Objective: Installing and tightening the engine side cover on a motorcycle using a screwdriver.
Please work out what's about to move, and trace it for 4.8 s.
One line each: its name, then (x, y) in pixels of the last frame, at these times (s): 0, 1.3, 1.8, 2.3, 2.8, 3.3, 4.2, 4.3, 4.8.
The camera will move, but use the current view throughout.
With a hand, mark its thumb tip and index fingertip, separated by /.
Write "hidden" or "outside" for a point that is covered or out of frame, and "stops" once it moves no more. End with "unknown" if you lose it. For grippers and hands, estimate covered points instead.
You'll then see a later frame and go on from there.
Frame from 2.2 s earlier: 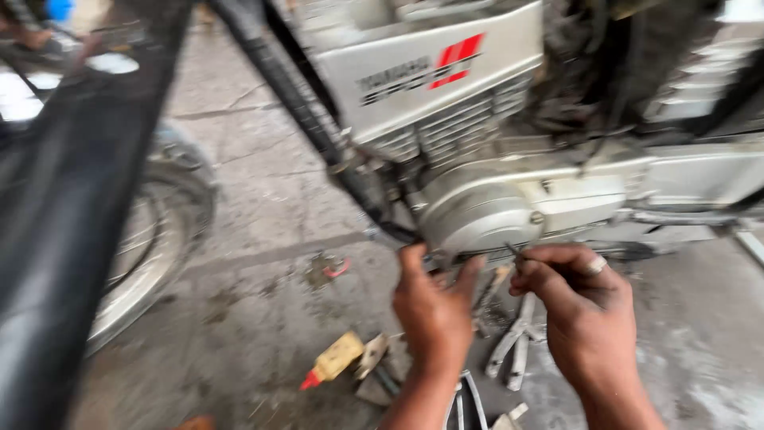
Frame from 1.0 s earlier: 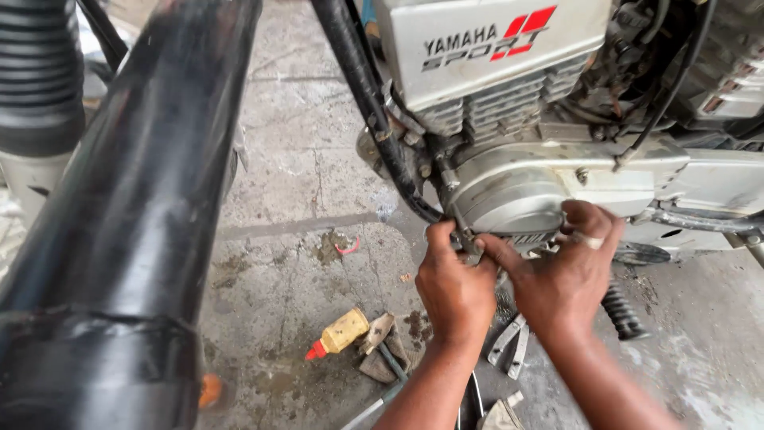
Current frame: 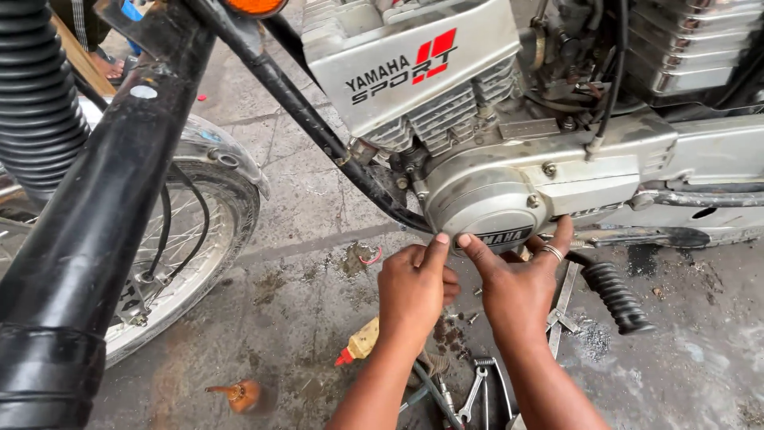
left hand: (445, 238)/(452, 264) (445, 239)/(449, 254) (446, 238)/(444, 256) (449, 241)/(450, 259) (450, 239)/(453, 255) (450, 240)/(455, 258) (476, 246)/(442, 242) (475, 246)/(441, 243) (469, 240)/(439, 239)
right hand: (464, 242)/(567, 219) (467, 245)/(568, 225) (464, 242)/(571, 222) (466, 243)/(570, 223) (466, 243)/(571, 223) (468, 242)/(572, 221) (487, 334)/(490, 331) (482, 356)/(483, 352) (467, 313)/(469, 318)

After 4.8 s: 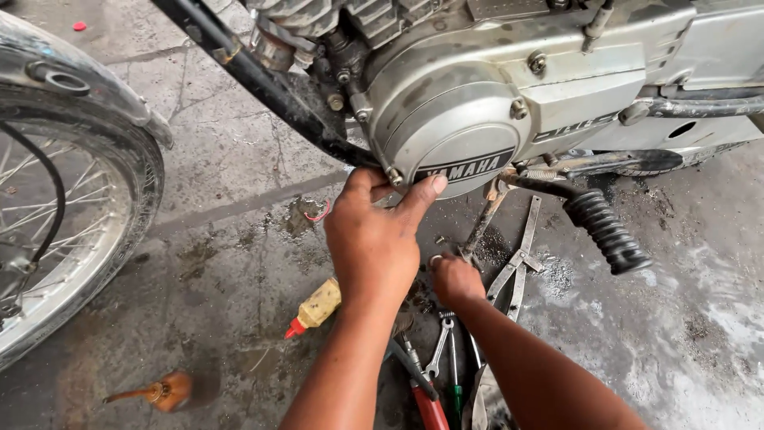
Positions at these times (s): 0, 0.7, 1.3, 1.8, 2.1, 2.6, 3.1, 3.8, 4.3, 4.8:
small metal cover screw: hidden hidden (481, 201) (468, 198) (470, 194) hidden hidden hidden (458, 180) hidden
left hand: (442, 179)/(401, 181) (446, 179)/(401, 181) (445, 177)/(405, 178) (436, 178)/(401, 180) (437, 180)/(402, 182) (438, 178)/(403, 181) (439, 172)/(396, 174) (435, 174)/(394, 173) (429, 169)/(383, 168) (420, 164)/(382, 159)
right hand: (436, 267)/(438, 271) (425, 277)/(423, 271) (495, 217)/(494, 210) (476, 212)/(475, 205) (478, 201)/(476, 193) (483, 188)/(464, 203) (482, 181)/(457, 201) (480, 180)/(462, 191) (466, 180)/(452, 187) (466, 175)/(448, 189)

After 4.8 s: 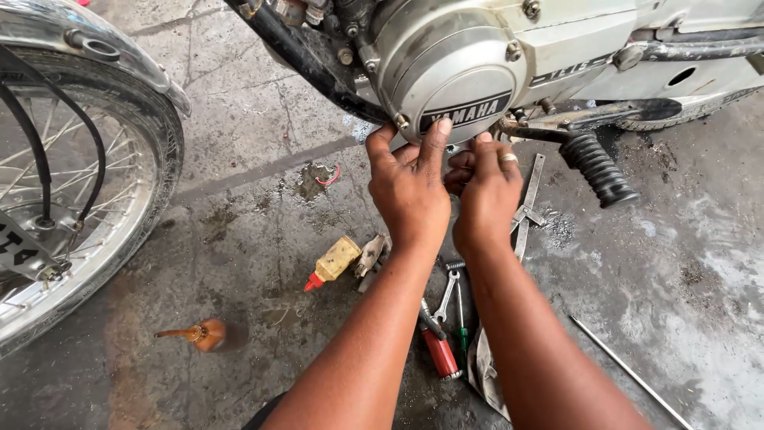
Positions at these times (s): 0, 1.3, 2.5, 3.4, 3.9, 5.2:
long green-handled screwdriver: (635, 376) (635, 376) (635, 376) (625, 363) (623, 361) hidden
left hand: (445, 124)/(406, 123) (450, 129)/(409, 130) (450, 126)/(411, 125) (460, 122)/(406, 121) (459, 119)/(398, 119) (473, 114)/(558, 100)
right hand: (487, 137)/(470, 152) (481, 146)/(463, 158) (489, 137)/(467, 155) (571, 301)/(581, 299) (659, 383)/(655, 377) unknown

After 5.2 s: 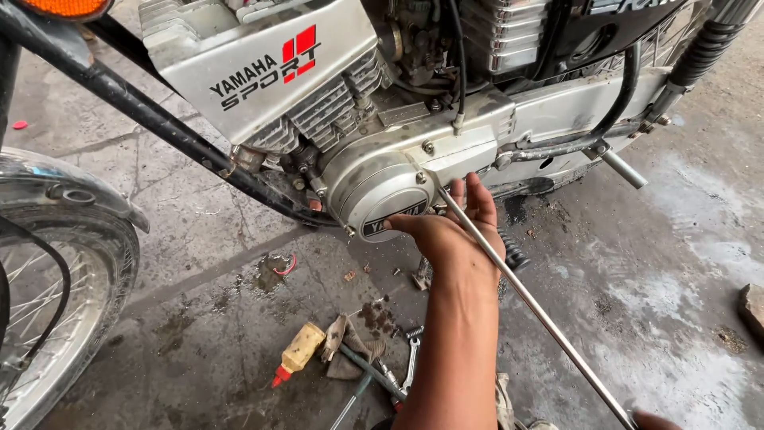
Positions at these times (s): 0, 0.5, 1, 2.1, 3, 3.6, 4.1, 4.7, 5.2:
long green-handled screwdriver: hidden (557, 318) (566, 323) (570, 317) (578, 284) (590, 302) (553, 300) (557, 280) (539, 283)
small metal cover screw: (421, 178) (422, 175) (424, 175) (425, 175) (426, 179) (446, 167) (439, 169) (433, 168) (428, 166)
left hand: (386, 217)/(447, 196) (387, 218)/(437, 200) (391, 219)/(440, 200) (393, 226)/(447, 205) (394, 220)/(406, 223) (397, 211)/(418, 211) (404, 216)/(402, 214) (398, 222)/(402, 216) (397, 220)/(403, 217)

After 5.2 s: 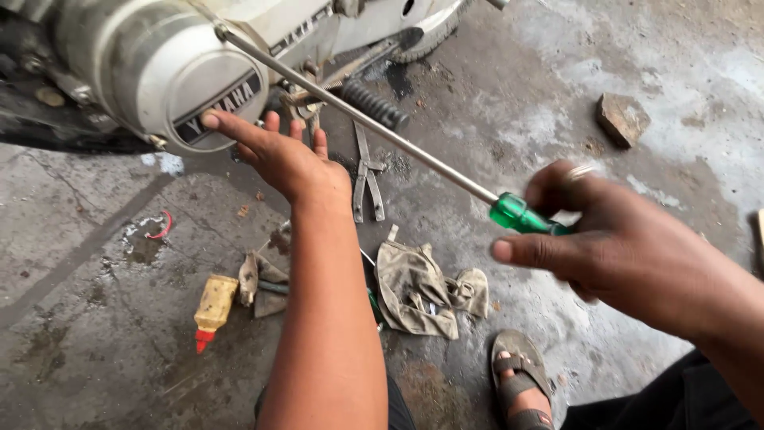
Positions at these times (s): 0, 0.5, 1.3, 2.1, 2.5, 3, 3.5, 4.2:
long green-handled screwdriver: (408, 147) (415, 138) (400, 155) (414, 158) (411, 152) (394, 137) (403, 138) (370, 146)
right hand: (517, 226)/(535, 220) (520, 218)/(529, 223) (507, 231)/(516, 234) (513, 218)/(528, 238) (514, 206)/(519, 213) (500, 212)/(517, 217) (498, 214)/(517, 189) (469, 225)/(490, 260)

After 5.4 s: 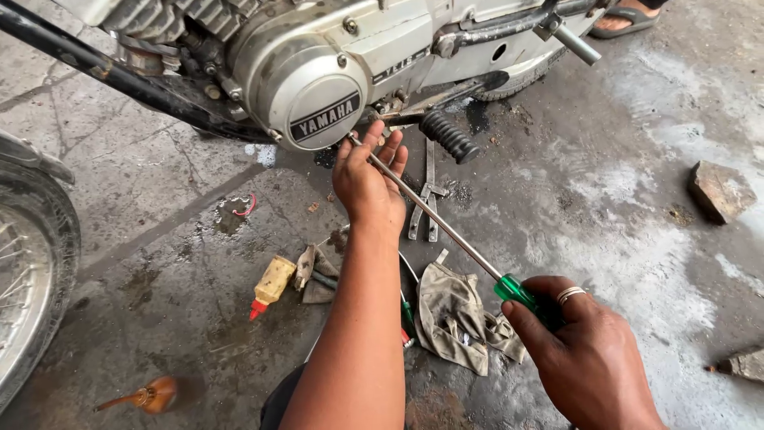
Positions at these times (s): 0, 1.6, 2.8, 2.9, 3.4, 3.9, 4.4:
long green-handled screwdriver: (454, 236) (467, 237) (462, 246) (463, 247) (465, 241) (482, 257) (474, 257)
left hand: (365, 143)/(354, 127) (355, 130)/(362, 127) (351, 129)/(357, 145) (363, 134)/(359, 144) (361, 127)/(363, 119) stops
right hand: (510, 305)/(527, 296) (579, 334)/(555, 329) (554, 316)/(545, 330) (562, 316)/(555, 317) (564, 338)/(562, 322) (582, 331)/(573, 319) (582, 322)/(559, 347)

